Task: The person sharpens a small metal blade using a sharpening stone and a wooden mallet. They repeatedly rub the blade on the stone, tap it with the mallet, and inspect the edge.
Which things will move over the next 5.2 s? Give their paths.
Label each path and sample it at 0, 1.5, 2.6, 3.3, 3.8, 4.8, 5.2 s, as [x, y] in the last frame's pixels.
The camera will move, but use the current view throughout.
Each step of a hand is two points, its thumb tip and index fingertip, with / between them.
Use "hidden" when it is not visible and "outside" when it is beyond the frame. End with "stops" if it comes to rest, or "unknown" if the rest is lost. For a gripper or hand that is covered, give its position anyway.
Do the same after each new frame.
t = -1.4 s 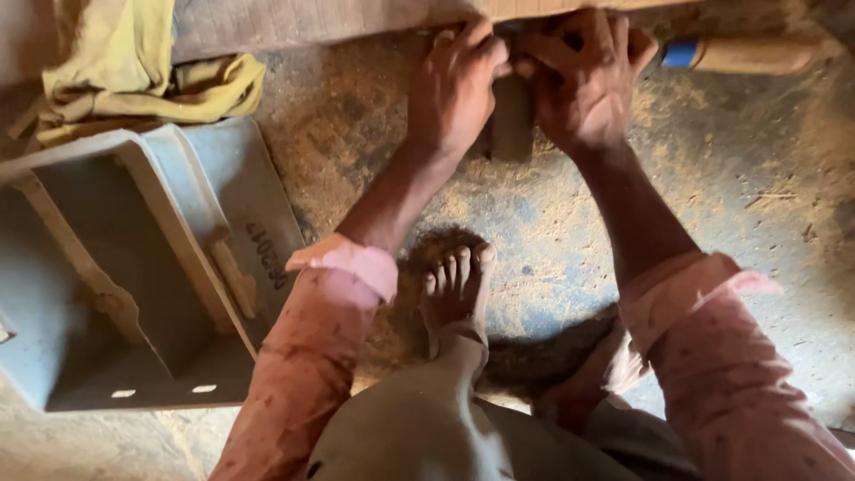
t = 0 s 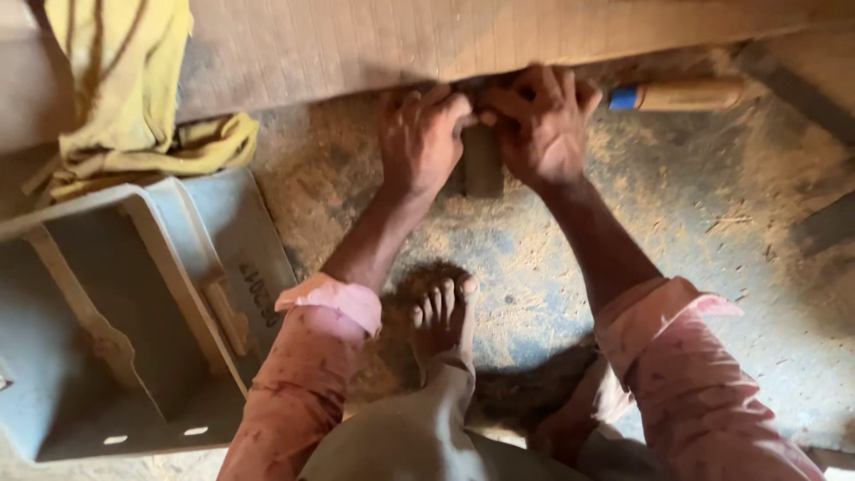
wooden-handled chisel with blue collar: [620, 98] [626, 147] [616, 159] [614, 145] [629, 172] [632, 157] [623, 180]
left hand: [464, 99]/[463, 115] [468, 158]/[477, 154] [453, 176]/[466, 164] [473, 145]/[471, 140] [506, 212]/[511, 167] [499, 170]/[495, 144] [507, 146]/[492, 133]
right hand: [493, 117]/[487, 106] [511, 151]/[501, 127] [504, 171]/[491, 154] [498, 153]/[492, 129] [543, 177]/[517, 170] [534, 149]/[514, 145] [531, 148]/[522, 134]

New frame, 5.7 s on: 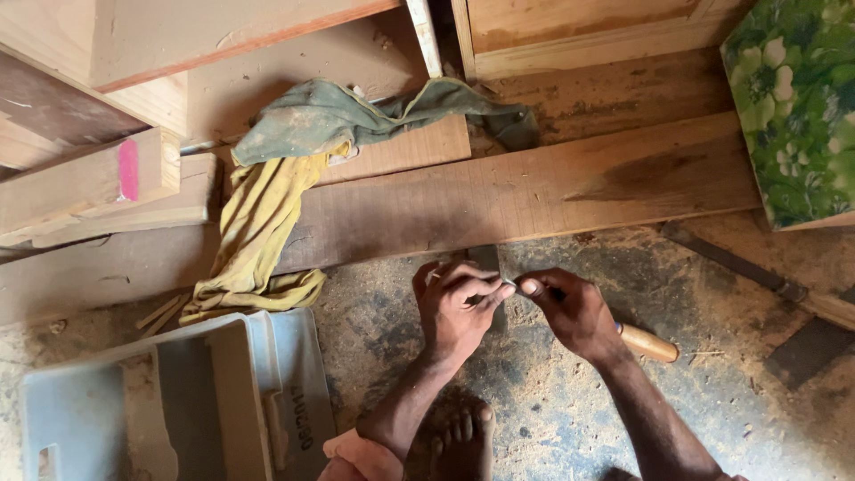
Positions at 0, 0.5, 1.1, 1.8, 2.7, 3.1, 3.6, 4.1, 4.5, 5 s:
wooden-handled chisel with blue collar: [594, 318] [602, 328] [603, 327] [596, 324] [455, 239] [472, 250] [506, 272] [558, 305] [637, 433] [452, 184]
long wooden block mallet: hidden hidden hidden hidden hidden hidden hidden [543, 247] [666, 391] [691, 396]
left hand: [515, 291]/[498, 283] [509, 306]/[504, 301] [499, 302]/[494, 301] [502, 307]/[502, 305] [448, 244]/[448, 228] unknown
right hand: [527, 289]/[522, 280] [541, 321]/[525, 310] [538, 323]/[521, 305] [557, 341]/[549, 324] [564, 343]/[536, 321] [679, 287]/[658, 232] [744, 371]/[733, 337] [719, 246]/[617, 283] [685, 396]/[654, 394] [681, 397]/[692, 399]

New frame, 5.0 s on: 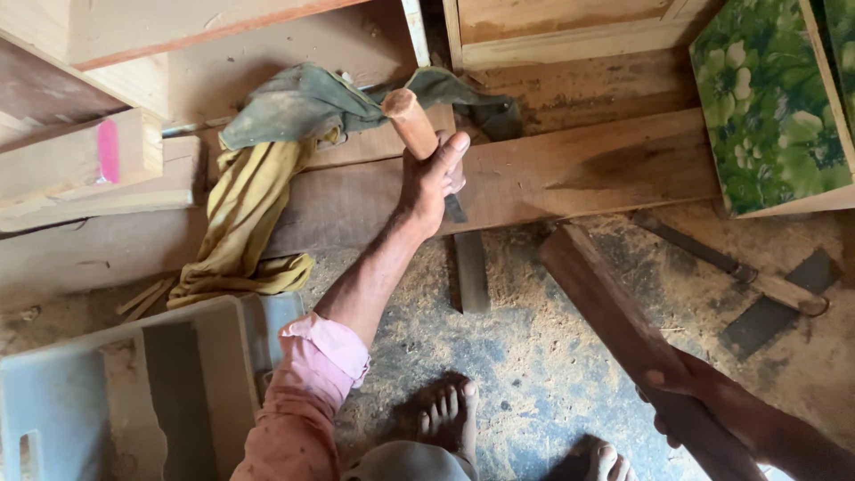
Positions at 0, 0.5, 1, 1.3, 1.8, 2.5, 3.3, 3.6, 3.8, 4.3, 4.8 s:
wooden-handled chisel with blue collar: [433, 166] [446, 151] [460, 150] [462, 150] [370, 136] [424, 178] [577, 370] [555, 309] [492, 188] [470, 170] [462, 169]
long wooden block mallet: [648, 354] [745, 191] [611, 168] [603, 182] [684, 306] [648, 311] [597, 312] [597, 312] [597, 312] [632, 330] [631, 274]
left hand: [461, 143]/[444, 166] [484, 132]/[468, 160] [492, 136]/[480, 158] [495, 139]/[485, 162] [395, 118]/[379, 111] [451, 189]/[445, 154] [569, 368]/[598, 369] [549, 310]/[547, 305] [500, 201]/[497, 186] [497, 137]/[486, 129] [500, 149]/[483, 151]
right hand: [642, 367]/[653, 373] [701, 344]/[708, 286] [648, 229]/[660, 146] [656, 274]/[647, 181] [684, 347]/[715, 289] [655, 367]/[685, 338] [625, 389]/[607, 374] [648, 345]/[626, 303] [611, 366]/[636, 312] [628, 366]/[656, 338] [675, 355]/[702, 315]

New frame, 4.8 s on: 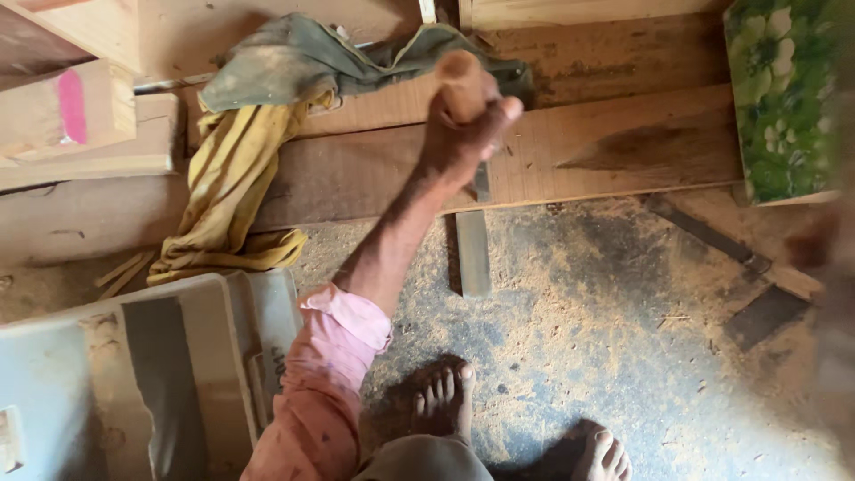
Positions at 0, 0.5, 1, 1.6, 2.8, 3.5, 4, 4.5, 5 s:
wooden-handled chisel with blue collar: [472, 131] [498, 132] [398, 165] [596, 334] [590, 262] [585, 248] [589, 277] [596, 280] [585, 245]
long wooden block mallet: [665, 264] [684, 176] [712, 334] [620, 300] stops
left hand: [518, 107]/[497, 109] [541, 141]/[532, 129] [455, 182]/[421, 157] [653, 396]/[625, 346] [567, 308]/[537, 240] [566, 317]/[544, 243] [576, 321]/[547, 256] [575, 324]/[556, 263] [551, 259]/[545, 254]
right hand: [688, 333]/[720, 292] [719, 317]/[760, 261] [725, 380]/[749, 337] [667, 355]/[666, 324] [630, 272]/[614, 240] [637, 273]/[621, 243] [632, 281]/[617, 249] [646, 303]/[631, 272] [654, 306]/[641, 275]

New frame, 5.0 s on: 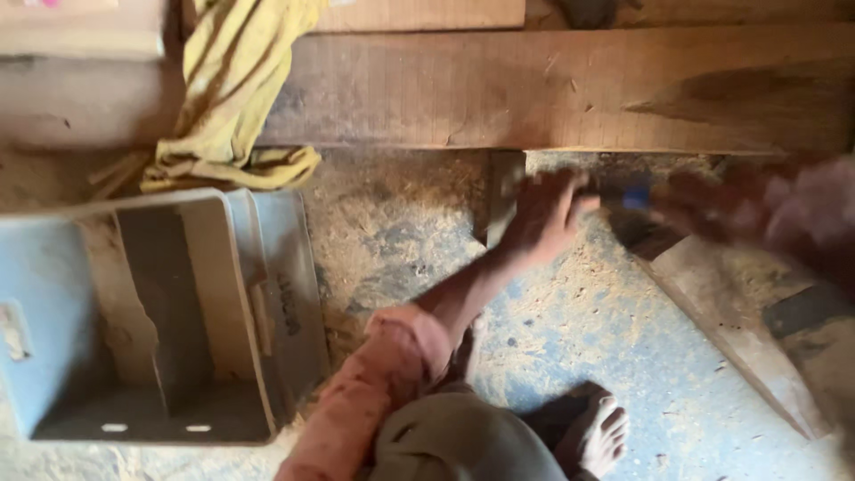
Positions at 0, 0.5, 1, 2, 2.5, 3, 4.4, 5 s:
wooden-handled chisel with blue collar: [636, 198] [633, 212] [637, 238] [649, 193] [640, 218] [637, 208] [619, 201] [612, 205]
left hand: [593, 208]/[586, 200] [593, 213]/[583, 207] [592, 224]/[588, 221] [599, 215]/[595, 204] [595, 202]/[590, 203] [595, 200]/[588, 198] [487, 202]/[484, 177] [510, 214]/[505, 197]
right hand: [697, 278]/[689, 241] [698, 277]/[691, 240] [677, 235]/[671, 193] [680, 214]/[678, 169] [677, 224]/[674, 176] [674, 213]/[672, 165] [592, 215]/[592, 192] [588, 219]/[588, 195]

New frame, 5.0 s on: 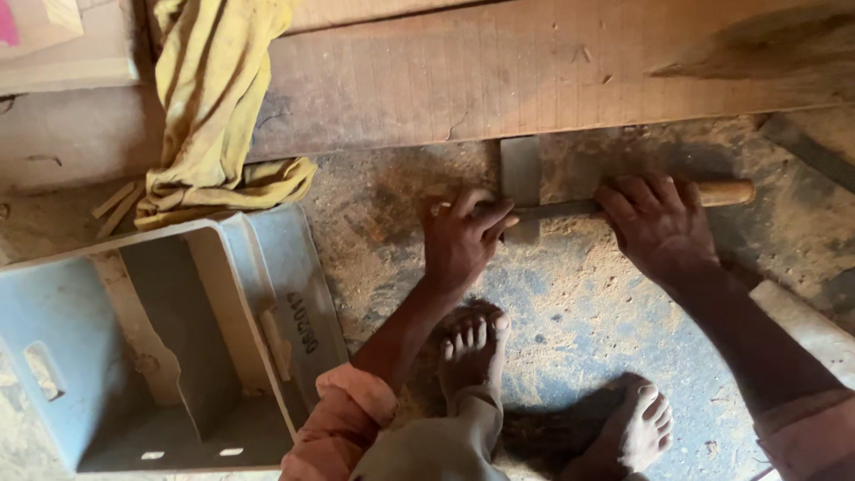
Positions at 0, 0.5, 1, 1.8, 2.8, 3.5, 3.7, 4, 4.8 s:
wooden-handled chisel with blue collar: [631, 202] [646, 198] [653, 191] [658, 204] [648, 172] [652, 212] [658, 150] [650, 204] [644, 202]
left hand: [516, 222]/[508, 204] [522, 204]/[507, 188] [516, 196]/[511, 202] [506, 203]/[514, 206] [497, 186]/[506, 186] [514, 210]/[510, 213] [506, 177]/[506, 188] [506, 191]/[511, 204] [499, 212]/[509, 201]
right hand: [604, 217]/[603, 190] [538, 210]/[531, 196] [535, 218]/[535, 192] [540, 205]/[535, 196] [540, 191]/[537, 171] [540, 205]/[534, 189] [536, 179]/[537, 161] [531, 203]/[529, 191] [531, 205]/[522, 188]

